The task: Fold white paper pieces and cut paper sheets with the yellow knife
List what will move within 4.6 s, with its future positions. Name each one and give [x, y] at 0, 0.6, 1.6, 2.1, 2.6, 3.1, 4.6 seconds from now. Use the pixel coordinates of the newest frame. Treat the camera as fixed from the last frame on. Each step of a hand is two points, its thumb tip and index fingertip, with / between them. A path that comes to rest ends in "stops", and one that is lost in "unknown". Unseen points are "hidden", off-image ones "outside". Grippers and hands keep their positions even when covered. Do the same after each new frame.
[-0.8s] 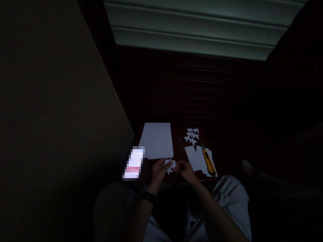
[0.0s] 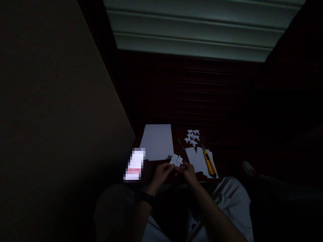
folded white paper piece: [176, 161] [185, 151] [184, 151] [175, 157] [169, 156] [173, 157] [178, 160]
left hand: [174, 166]/[175, 168] [170, 163]/[173, 162] [172, 167]/[173, 164] [175, 160]/[176, 158] [169, 160]/[169, 158] [172, 160]/[172, 159] [178, 164]/[177, 160]
right hand: [177, 167]/[179, 167] [184, 157]/[184, 157] [184, 158]/[185, 157] [177, 166]/[178, 161] [183, 167]/[180, 156] [185, 166]/[181, 158] [184, 162]/[181, 160]

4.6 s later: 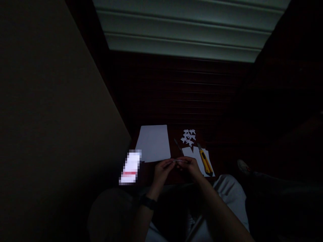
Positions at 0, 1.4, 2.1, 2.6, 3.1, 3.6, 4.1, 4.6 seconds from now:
left hand: [175, 164]/[174, 160] [176, 171]/[177, 168] [176, 172]/[176, 170] [176, 171]/[176, 169] [176, 172]/[176, 170] [176, 174]/[176, 172] [176, 169]/[177, 168] [175, 169]/[174, 167]
right hand: [180, 162]/[178, 160] [180, 171]/[180, 167] [180, 172]/[180, 169] [180, 172]/[180, 168] [179, 173]/[179, 169] [180, 174]/[179, 171] [179, 168]/[177, 168] [178, 168]/[178, 169]

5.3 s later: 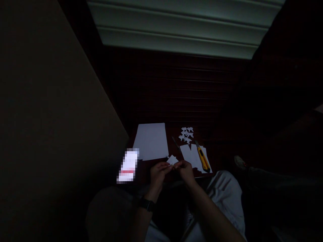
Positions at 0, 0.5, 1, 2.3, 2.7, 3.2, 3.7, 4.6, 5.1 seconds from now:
right hand: [176, 167]/[176, 167] [175, 165]/[176, 164] [175, 165]/[181, 166] [176, 163]/[181, 162] [176, 164]/[181, 163] [175, 166]/[182, 162] [173, 168]/[176, 155] [173, 167]/[175, 157] [174, 167]/[175, 157]

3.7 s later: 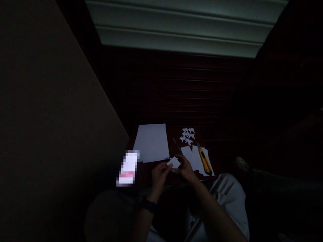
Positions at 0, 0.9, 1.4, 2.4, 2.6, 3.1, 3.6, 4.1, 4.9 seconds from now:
left hand: [172, 165]/[170, 164] [170, 167]/[170, 163] [174, 169]/[171, 162] [172, 169]/[173, 166] [173, 170]/[173, 167] [173, 171]/[173, 170] [174, 172]/[173, 172] [174, 172]/[172, 173] [170, 167]/[171, 167]
right hand: [174, 170]/[177, 156] [174, 169]/[176, 159] [175, 169]/[176, 159] [176, 167]/[177, 162] [175, 168]/[176, 166] [174, 171]/[175, 168] [174, 170]/[176, 169] [176, 170]/[177, 169] [176, 169]/[176, 167]

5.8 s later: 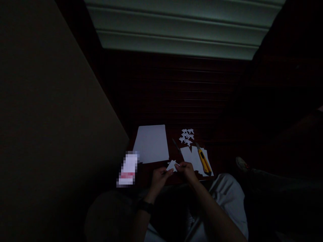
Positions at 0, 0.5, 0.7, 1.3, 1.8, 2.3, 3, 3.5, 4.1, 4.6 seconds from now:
folded white paper piece: [172, 166] [172, 166] [172, 165] [174, 165] [174, 162] [172, 162] [168, 160] [174, 163] [176, 163] [177, 163]
left hand: [172, 171]/[173, 172] [172, 171]/[173, 172] [172, 170]/[172, 172] [154, 161]/[147, 152] [172, 167]/[173, 163] [172, 167]/[172, 164] [167, 164]/[165, 162] [168, 165]/[168, 162] [171, 162]/[171, 161] [176, 167]/[176, 161]
right hand: [177, 166]/[179, 169] [178, 164]/[178, 168] [176, 167]/[179, 170] [178, 165]/[180, 169] [180, 163]/[180, 167] [179, 164]/[176, 165] [185, 159]/[182, 158] [183, 166]/[181, 154] [181, 163]/[179, 163] [186, 161]/[182, 155]

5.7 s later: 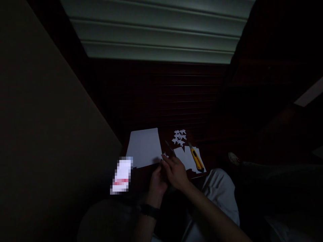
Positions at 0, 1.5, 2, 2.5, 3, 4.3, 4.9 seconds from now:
folded white paper piece: [165, 157] [176, 177] [172, 172] stops
left hand: [162, 165]/[164, 162] [177, 178]/[176, 175] [174, 175]/[173, 172] [175, 175]/[173, 172] [175, 176]/[173, 172] [172, 171]/[173, 171] [174, 175]/[170, 174]
right hand: [165, 165]/[162, 156] [184, 181]/[180, 177] [177, 172]/[177, 169] [177, 171]/[177, 165] [178, 169]/[179, 166] [175, 170]/[176, 168] [175, 168]/[177, 167]

